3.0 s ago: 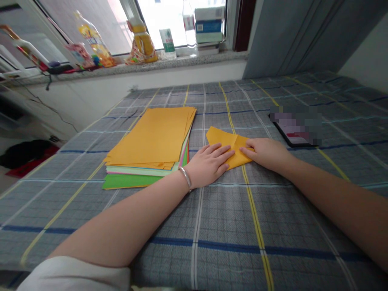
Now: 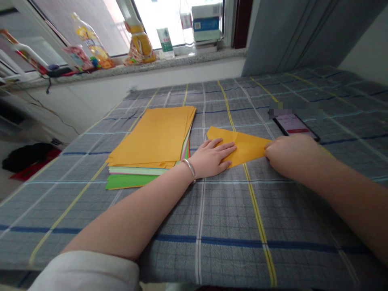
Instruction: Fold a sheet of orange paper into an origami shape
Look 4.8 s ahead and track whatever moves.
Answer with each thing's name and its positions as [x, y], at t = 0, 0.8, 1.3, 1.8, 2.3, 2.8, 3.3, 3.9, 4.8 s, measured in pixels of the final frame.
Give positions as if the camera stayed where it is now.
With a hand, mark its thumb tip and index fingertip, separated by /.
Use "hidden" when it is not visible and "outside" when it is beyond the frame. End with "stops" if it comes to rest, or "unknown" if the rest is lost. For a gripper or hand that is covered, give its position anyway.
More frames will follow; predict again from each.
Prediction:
folded orange paper sheet: [240, 146] [236, 145] [237, 141] [236, 139] [238, 136] [235, 139] [235, 136] [237, 133] [237, 137]
left hand: [231, 162]/[236, 148] [225, 168]/[231, 144] [232, 156]/[230, 150] [235, 155]/[227, 156] [237, 153]/[228, 155] [234, 152]/[227, 154] [226, 147]/[224, 151] [221, 142]/[221, 146] [224, 150]/[223, 150]
right hand: [273, 153]/[272, 161] [240, 168]/[235, 165] [239, 158]/[240, 159] [245, 149]/[243, 150] [241, 151]/[238, 153] [249, 145]/[247, 148] [270, 131]/[268, 133] [282, 123]/[277, 123] [242, 149]/[242, 150]

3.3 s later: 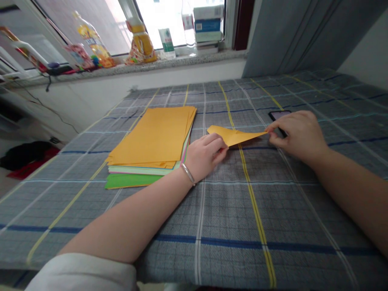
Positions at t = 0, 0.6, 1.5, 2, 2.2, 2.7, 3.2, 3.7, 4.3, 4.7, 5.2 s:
folded orange paper sheet: [235, 137] [238, 134] [237, 137] [238, 138] [238, 137] [238, 137] [238, 138] [238, 138] [243, 146] [246, 153] [245, 153]
left hand: [227, 147]/[224, 151] [222, 143]/[221, 147] [224, 151]/[223, 151] [221, 151]/[221, 151] [220, 150]/[219, 150] [220, 147]/[219, 149] [221, 148]/[219, 150] [219, 150]/[221, 145] [228, 161]/[231, 151] [225, 159]/[231, 149] [234, 169]/[237, 154]
right hand: [269, 132]/[267, 134] [281, 124]/[276, 125] [242, 150]/[241, 151] [243, 149]/[243, 152] [243, 149]/[243, 151] [245, 148]/[244, 151] [245, 147]/[243, 150] [245, 151]/[244, 154] [256, 140]/[252, 126] [257, 143]/[245, 142] [257, 145]/[248, 143]

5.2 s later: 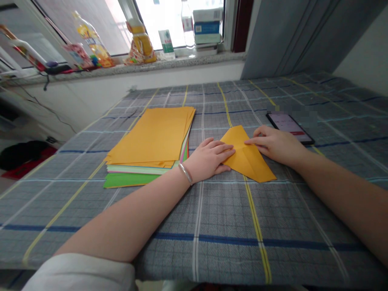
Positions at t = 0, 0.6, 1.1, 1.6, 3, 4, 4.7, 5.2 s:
folded orange paper sheet: [243, 153] [234, 155] [230, 157] [233, 155] stops
left hand: [232, 169]/[235, 154] [221, 154]/[225, 155] [214, 146]/[224, 144] [231, 176]/[228, 150] [224, 164]/[232, 161] [227, 165]/[229, 160] [219, 150]/[213, 155] [217, 146]/[214, 147]
right hand: [254, 145]/[246, 144] [249, 158]/[243, 159] [241, 171]/[237, 164] [242, 169]/[232, 155] [250, 165]/[245, 164] [243, 164]/[236, 165] [250, 148]/[250, 151] [247, 145]/[247, 147]

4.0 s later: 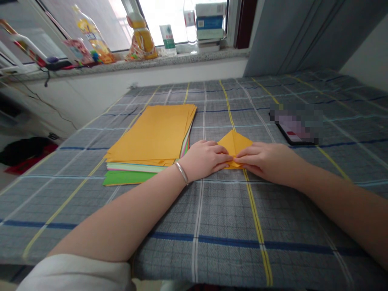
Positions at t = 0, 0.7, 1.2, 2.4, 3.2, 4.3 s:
folded orange paper sheet: [235, 150] [235, 152] [236, 151] [243, 153] [242, 153] hidden
left hand: [228, 164]/[230, 159] [220, 149]/[214, 154] [219, 145]/[215, 146] [237, 176]/[244, 153] [237, 177]/[246, 155] unknown
right hand: [244, 164]/[237, 164] [252, 148]/[252, 151] [249, 144]/[249, 146] [251, 144]/[251, 143] [264, 152]/[257, 144] unknown

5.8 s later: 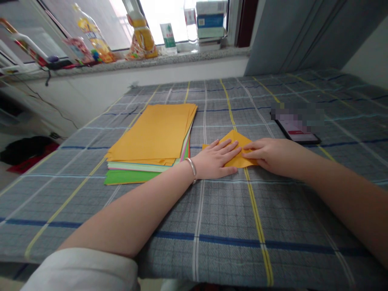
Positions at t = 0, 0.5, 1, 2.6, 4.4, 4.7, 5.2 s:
left hand: [239, 170]/[241, 150] [238, 171]/[245, 155] [238, 172]/[245, 155] [222, 157]/[224, 154] [203, 158]/[199, 161] [201, 157]/[199, 161] [221, 158]/[227, 151]
right hand: [254, 156]/[244, 159] [275, 155]/[265, 161] [283, 144]/[282, 152] [246, 158]/[236, 158] unknown

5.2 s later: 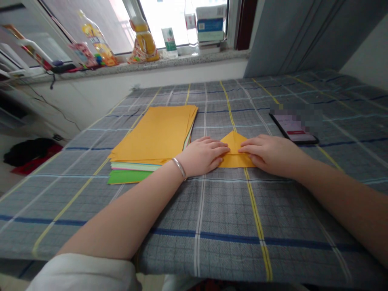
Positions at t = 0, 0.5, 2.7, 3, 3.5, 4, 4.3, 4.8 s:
folded orange paper sheet: [235, 152] [234, 151] [241, 152] [242, 150] [240, 147] [241, 131] [240, 134] [243, 142]
left hand: [221, 158]/[227, 151] [219, 161]/[223, 160] [227, 167]/[231, 154] [223, 157]/[233, 153] [229, 157]/[237, 148] [240, 165]/[243, 158] [228, 150]/[226, 151] [214, 149]/[217, 151]
right hand: [251, 153]/[242, 154] [248, 157]/[237, 159] [279, 147]/[278, 154] [255, 144]/[256, 135] [249, 149]/[239, 146] [242, 150]/[232, 150] [251, 145]/[239, 134] [261, 138]/[256, 136]

